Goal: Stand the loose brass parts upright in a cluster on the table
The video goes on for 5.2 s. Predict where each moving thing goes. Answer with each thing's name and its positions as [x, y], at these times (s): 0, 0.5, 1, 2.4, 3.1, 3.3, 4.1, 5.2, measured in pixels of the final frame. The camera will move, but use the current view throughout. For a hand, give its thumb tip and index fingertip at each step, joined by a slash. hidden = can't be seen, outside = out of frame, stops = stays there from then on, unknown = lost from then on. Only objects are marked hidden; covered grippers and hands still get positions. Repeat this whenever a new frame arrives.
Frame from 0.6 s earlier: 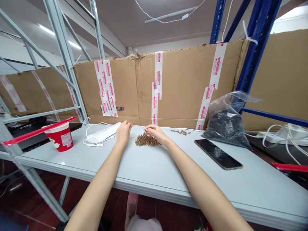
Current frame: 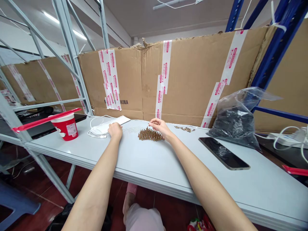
small brass screw: [149, 124] [147, 126] [138, 132] hidden hidden hidden hidden hidden
small brass screw: hidden hidden hidden hidden hidden [177, 128] [150, 125] [150, 122]
left hand: [120, 126]/[120, 127] [122, 127]/[121, 128] [121, 125]/[121, 127] [122, 125]/[123, 127] [123, 126]/[123, 127] [123, 126]/[123, 127] [149, 127]/[150, 124] [148, 125]/[147, 125]
right hand: [149, 124]/[150, 123] [149, 121]/[149, 122] [137, 130]/[138, 132] [137, 130]/[138, 132] [179, 129]/[177, 128] [179, 129]/[178, 129] [149, 126]/[151, 124] [151, 123]/[152, 121]

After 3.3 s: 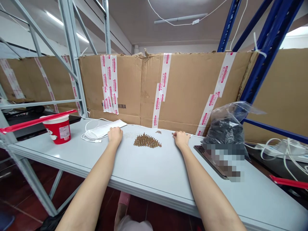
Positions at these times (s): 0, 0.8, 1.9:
small brass screw: [173, 135] [148, 131] [148, 128]
left hand: [120, 130]/[120, 132] [146, 132]/[148, 130] [146, 130]/[144, 131]
right hand: [175, 136]/[174, 136] [147, 132]/[148, 130] [149, 130]/[150, 127]

